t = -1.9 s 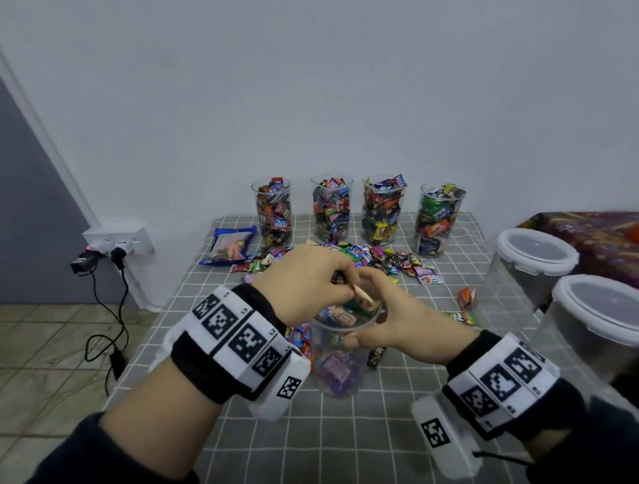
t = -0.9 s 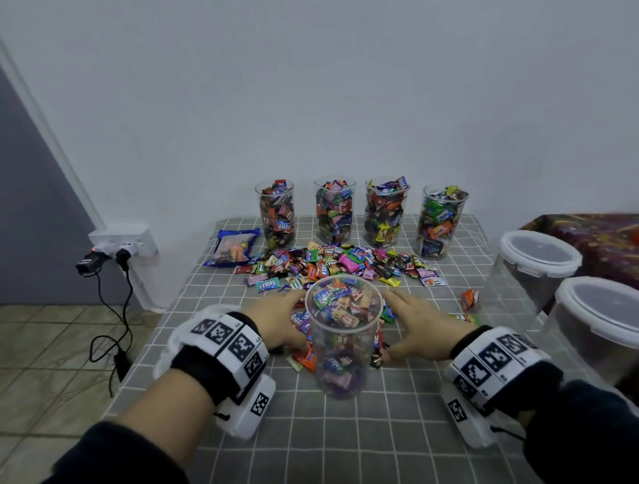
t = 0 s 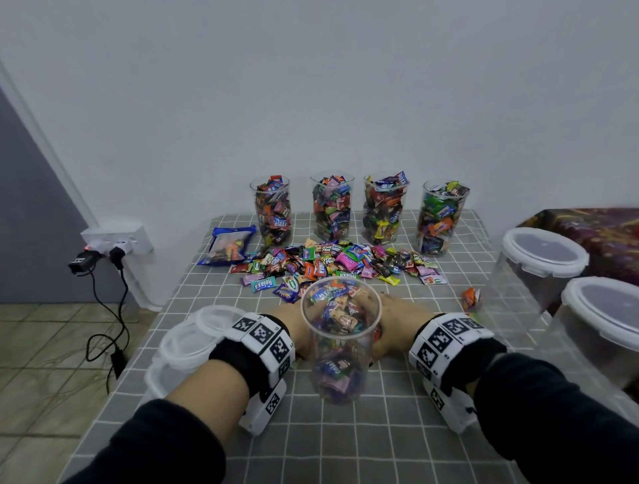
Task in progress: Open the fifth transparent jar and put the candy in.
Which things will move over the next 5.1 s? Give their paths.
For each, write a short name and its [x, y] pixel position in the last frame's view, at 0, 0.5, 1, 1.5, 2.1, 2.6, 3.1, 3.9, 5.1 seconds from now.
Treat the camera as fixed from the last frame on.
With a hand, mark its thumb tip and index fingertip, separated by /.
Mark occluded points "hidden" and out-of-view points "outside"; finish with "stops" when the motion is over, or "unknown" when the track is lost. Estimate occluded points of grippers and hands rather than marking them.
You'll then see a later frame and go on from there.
handful of red and purple candies: hidden hidden hidden [391, 297] [365, 245] [346, 292] hidden hidden hidden
right hand: [359, 361]/[352, 295] [364, 345]/[349, 313] [378, 327]/[369, 322] [385, 308]/[378, 306] [361, 248]/[361, 244] [341, 297]/[330, 287] [328, 347]/[346, 261] [329, 345]/[343, 276] [339, 343]/[345, 272]

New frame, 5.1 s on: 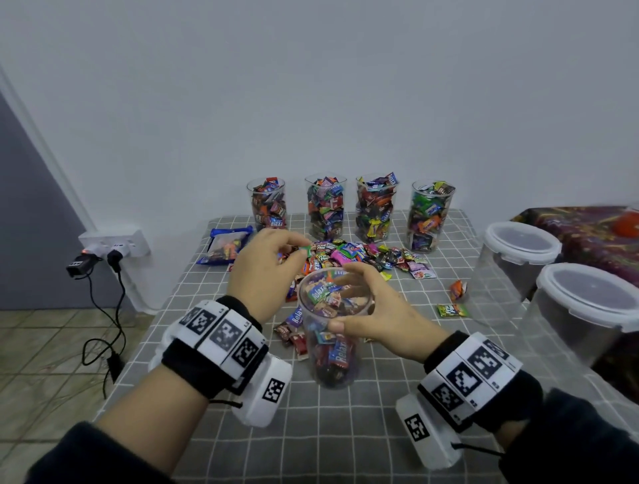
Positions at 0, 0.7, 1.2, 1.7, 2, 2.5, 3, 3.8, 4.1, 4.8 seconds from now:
pile of wrapped candies: [344, 256] [327, 256] [327, 250] [324, 246] [324, 244] [324, 240] [330, 247] stops
handful of candies with a green wrapper: hidden hidden hidden hidden hidden hidden [361, 273] [343, 273] hidden hidden
handful of mixed candies: hidden hidden hidden hidden hidden hidden hidden [323, 242] [320, 238] [332, 265]
left hand: [303, 250]/[312, 245] [313, 283]/[297, 259] [306, 264]/[284, 242] [323, 274]/[309, 253] [320, 283]/[311, 272] [307, 276]/[304, 282] [308, 262]/[310, 270] [320, 238]/[326, 245] [323, 238]/[329, 245] [353, 267]/[352, 276]
right hand: [333, 324]/[338, 263] [346, 279]/[358, 251] [348, 266]/[366, 241] [331, 278]/[336, 251] [328, 290]/[330, 258] [340, 285]/[337, 281] [361, 275]/[356, 274] [349, 272]/[330, 276] [344, 280]/[321, 280] [326, 334]/[341, 273]

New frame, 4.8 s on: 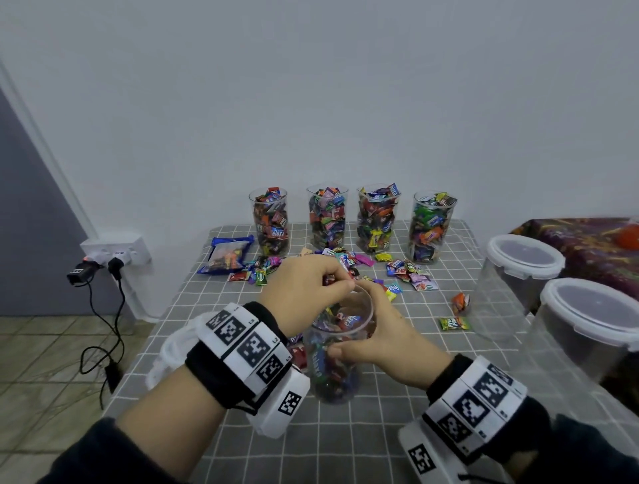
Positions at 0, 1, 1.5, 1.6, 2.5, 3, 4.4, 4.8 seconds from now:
left hand: [355, 281]/[354, 291] [312, 302]/[309, 277] [311, 351]/[320, 289] [313, 345]/[322, 288] [310, 312]/[310, 316] [309, 300]/[307, 305] [314, 294]/[310, 303] [313, 297]/[312, 305]
right hand: [328, 349]/[343, 286] [366, 354]/[358, 292] [364, 354]/[349, 288] [356, 346]/[343, 287] [360, 318]/[362, 318] [369, 302]/[365, 304] [345, 296]/[333, 289] [347, 295]/[340, 278]

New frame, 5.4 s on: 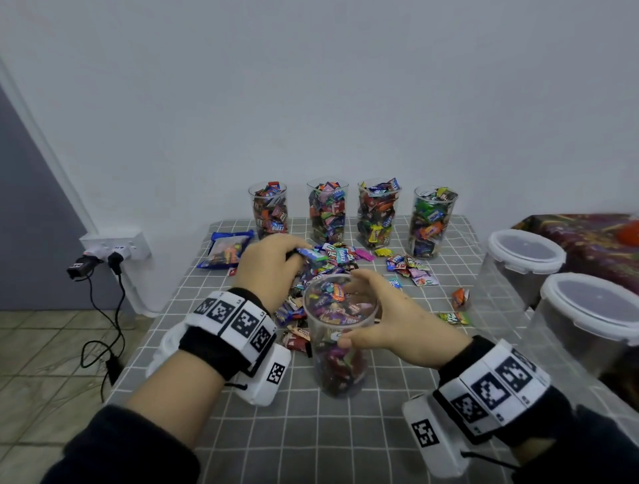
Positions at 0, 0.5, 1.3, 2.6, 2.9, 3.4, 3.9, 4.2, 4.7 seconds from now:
handful of candies with a blue wrapper: [308, 255] [341, 269] hidden hidden hidden hidden hidden hidden hidden
handful of candies with a dark wrapper: hidden hidden hidden hidden hidden hidden hidden [381, 294] [375, 241]
handful of purple and white candies: hidden hidden hidden hidden hidden hidden hidden [301, 283] [303, 254]
left hand: [299, 248]/[308, 242] [335, 263]/[348, 257] [353, 269]/[369, 259] [324, 323]/[310, 291] [313, 307]/[311, 308] [307, 302]/[304, 310] [312, 302]/[304, 309] [309, 289]/[300, 294] [307, 265]/[298, 271]
right hand: [336, 340]/[346, 270] [332, 326]/[346, 259] [332, 330]/[339, 260] [339, 321]/[342, 298] [349, 333]/[349, 313] [364, 313]/[355, 312] [366, 307]/[356, 307] [373, 297]/[367, 300] [375, 245]/[363, 242]

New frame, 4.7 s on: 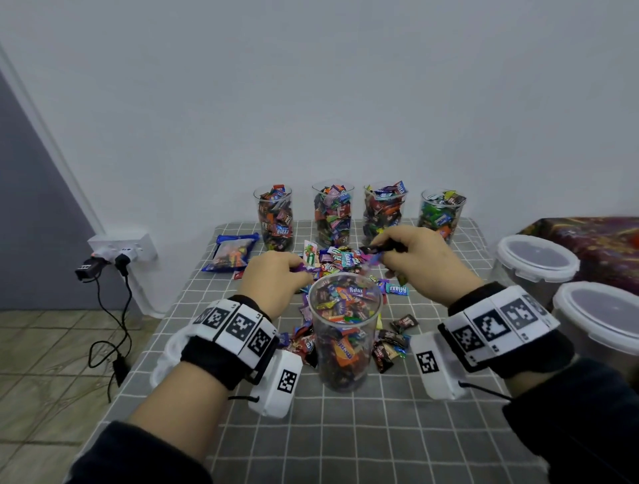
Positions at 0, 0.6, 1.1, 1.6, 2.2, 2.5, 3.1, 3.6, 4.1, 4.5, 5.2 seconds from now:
handful of purple and white candies: [308, 259] [307, 255] [343, 262] hidden hidden hidden hidden hidden hidden hidden hidden
handful of mixed candies: hidden hidden hidden hidden hidden hidden hidden hidden [404, 298] [387, 251] [363, 287]
left hand: [312, 271]/[303, 277] [311, 268]/[300, 275] [342, 277]/[328, 282] [332, 263]/[344, 257] [323, 362]/[313, 325] [317, 365]/[315, 327] [306, 336]/[306, 333] [303, 321]/[301, 323] [315, 312]/[314, 317] [315, 311]/[316, 312] [317, 313]/[317, 312]
right hand: [381, 252]/[369, 249] [343, 276]/[335, 265] [345, 339]/[349, 282] [344, 342]/[350, 286] [386, 369]/[370, 304] [382, 365]/[365, 309] [372, 343]/[362, 324] [381, 330]/[372, 326] [403, 301]/[402, 306] [379, 259]/[371, 261] [350, 294]/[346, 283]

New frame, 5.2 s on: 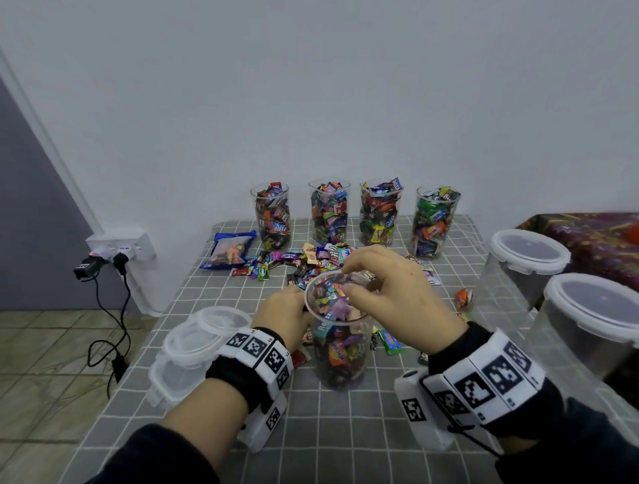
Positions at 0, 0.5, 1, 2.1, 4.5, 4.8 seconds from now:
handful of candies with a brown wrapper: hidden [287, 275] [339, 281] hidden hidden hidden
left hand: [313, 308]/[314, 306] [286, 273]/[298, 266] [328, 278]/[348, 270] [303, 338]/[294, 313] [322, 320]/[318, 318] [325, 316]/[319, 320]
right hand: [344, 286]/[340, 276] [335, 338]/[344, 273] [335, 336]/[344, 274] [414, 326]/[434, 329] [349, 339]/[329, 304] [351, 320]/[341, 301]

